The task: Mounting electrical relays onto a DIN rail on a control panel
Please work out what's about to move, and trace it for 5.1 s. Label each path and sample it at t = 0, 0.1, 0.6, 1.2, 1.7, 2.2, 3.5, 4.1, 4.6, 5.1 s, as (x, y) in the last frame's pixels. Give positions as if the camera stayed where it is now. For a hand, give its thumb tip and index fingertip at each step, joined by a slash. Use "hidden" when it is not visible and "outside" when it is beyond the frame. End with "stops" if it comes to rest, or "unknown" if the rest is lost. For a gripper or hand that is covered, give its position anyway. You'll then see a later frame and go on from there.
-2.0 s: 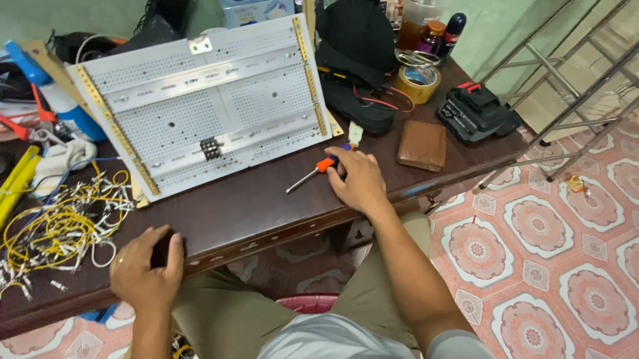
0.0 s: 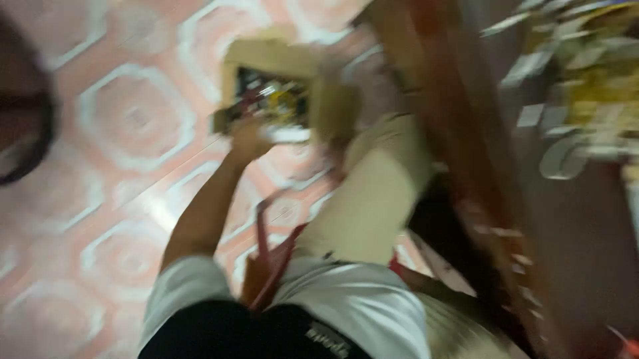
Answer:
open cardboard box of parts: (275, 98) (267, 102) (261, 106) (365, 247) stops
orange and blue screwdriver: hidden (635, 342) (634, 350) outside outside (637, 358) (623, 358) stops
left hand: (272, 140)/(267, 116) (261, 156)/(251, 132) (251, 151)/(255, 151) (529, 232)/(519, 218) outside outside outside outside outside outside
right hand: (589, 320)/(608, 321) (627, 345)/outside outside outside outside outside outside outside outside unknown

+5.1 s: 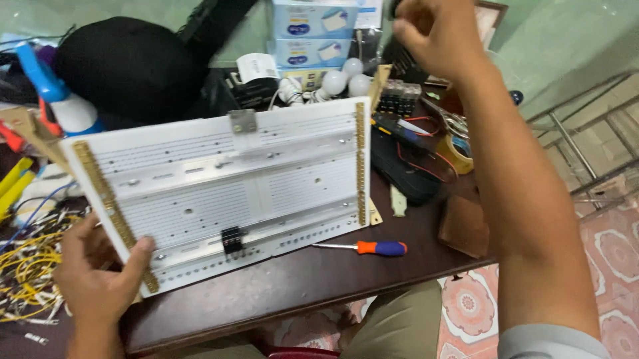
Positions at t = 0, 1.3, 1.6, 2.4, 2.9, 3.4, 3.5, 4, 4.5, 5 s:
white perforated panel with DIN rails: (240, 194) (246, 185) (259, 178) stops
clear relay on black socket: hidden (438, 32) (363, 93) (217, 217) (128, 184) (116, 187) (113, 187) (116, 191) (114, 194) (111, 196)
clear relay on black socket: hidden (455, 30) (379, 99) (220, 233) (356, 134) (360, 138) (359, 138) (361, 135) (363, 140) (360, 145)
left hand: (147, 242)/(100, 216) (154, 239)/(110, 213) (156, 239)/(113, 215) (235, 240)/(201, 203) (150, 210)/(110, 178) (136, 217)/(104, 184) (134, 220)/(105, 182) (132, 221)/(111, 183) (131, 219)/(111, 183) (132, 225)/(108, 183)

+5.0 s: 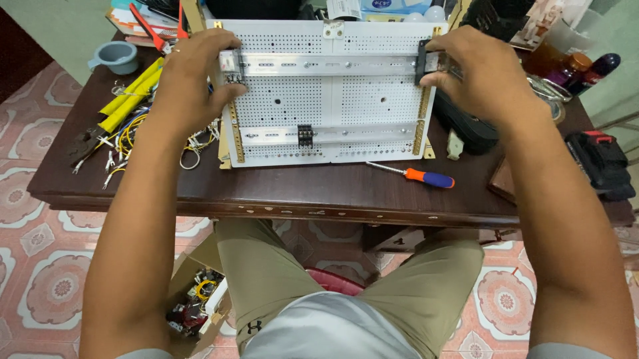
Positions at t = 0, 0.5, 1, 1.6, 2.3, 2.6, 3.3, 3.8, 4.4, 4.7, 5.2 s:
clear relay on black socket: (427, 62) (430, 64) (431, 65) (429, 61) (438, 66) (437, 66) (442, 65) (429, 67) (428, 69) (429, 66) (434, 67)
left hand: (240, 88)/(236, 44) (217, 33)/outside (239, 66)/(199, 11) (238, 65)/(192, 12) (408, 86)/(420, 22) (411, 82)/(422, 22) (416, 80)/(426, 39) (415, 83)/(425, 35) (413, 81)/(411, 49) (413, 77)/(408, 50) (416, 77)/(421, 46)
right hand: (427, 78)/(431, 45) (438, 63)/(427, 24) (442, 77)/(430, 23) (439, 77)/(429, 44) (462, 64)/(454, 50) (447, 79)/(443, 60) (436, 81)/(459, 42) (435, 83)/(443, 53) (435, 87)/(443, 60) (436, 86)/(444, 61) (508, 44)/(520, 37)

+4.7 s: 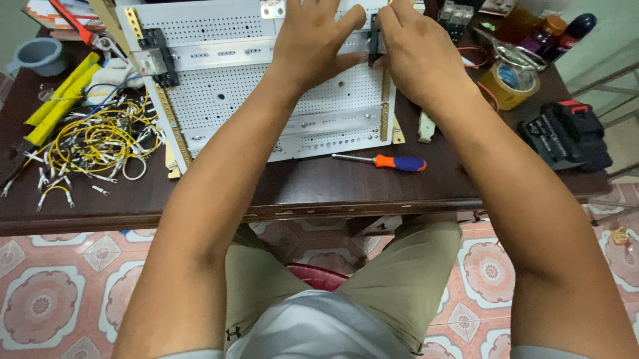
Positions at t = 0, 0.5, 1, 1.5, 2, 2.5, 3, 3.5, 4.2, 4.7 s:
clear relay on black socket: (447, 18) (447, 18) (444, 15) outside (387, 200) (197, 149) (175, 148) (174, 154) (180, 146) (183, 147)
clear relay on black socket: (461, 21) (461, 21) (454, 18) outside (412, 194) (377, 126) (368, 125) (369, 124) stops
left hand: (361, 54)/(347, 24) (364, 55)/(362, 19) (365, 56)/(364, 16) (373, 62)/(362, 9) (397, 208)/(410, 157) (225, 166)/(199, 120) (199, 162)/(175, 130) (198, 166)/(176, 136) (197, 166)/(185, 122) (199, 166)/(184, 123)
right hand: (388, 62)/(391, 34) (467, 9)/(478, 0) (454, 17)/(447, 2) outside (426, 198)/(428, 161) (390, 122)/(392, 105) (384, 134)/(381, 113) (383, 138)/(378, 112) (380, 140)/(373, 99) (381, 138)/(374, 99)

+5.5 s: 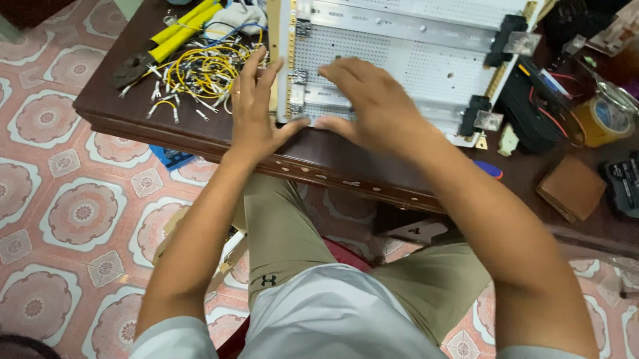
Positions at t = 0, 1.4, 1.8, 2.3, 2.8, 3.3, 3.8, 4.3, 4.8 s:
left hand: (313, 118)/(281, 60) (304, 118)/(277, 57) (303, 113)/(276, 52) (302, 115)/(277, 54) (302, 116)/(277, 53) (299, 113)/(294, 63) (300, 113)/(294, 67) (299, 118)/(293, 72) (303, 120)/(298, 74)
right hand: (318, 126)/(322, 68) (335, 122)/(335, 67) (471, 134)/(487, 89) (470, 135)/(477, 97) (470, 130)/(477, 94) (552, 92)/(575, 62) (587, 27)/(599, 17) (498, 71)/(536, 8) (490, 68)/(519, 21)

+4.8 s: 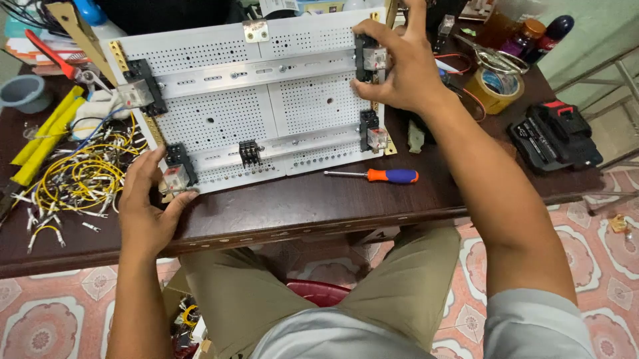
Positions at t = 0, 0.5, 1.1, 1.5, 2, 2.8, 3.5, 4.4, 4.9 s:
left hand: (191, 191)/(163, 150) (191, 193)/(164, 150) (356, 101)/(345, 47) (375, 82)/(370, 27) (377, 85)/(367, 25) (377, 148)/(380, 111) (369, 145)/(373, 114) (361, 153)/(360, 98) (372, 162)/(371, 115)
right hand: (355, 81)/(357, 34) (357, 83)/(363, 34) (389, 63)/(396, 34) (384, 72)/(379, 54) (384, 73)/(379, 50) (385, 73)/(381, 50) (381, 76)/(376, 51) (377, 77)/(375, 52) (385, 71)/(381, 51)

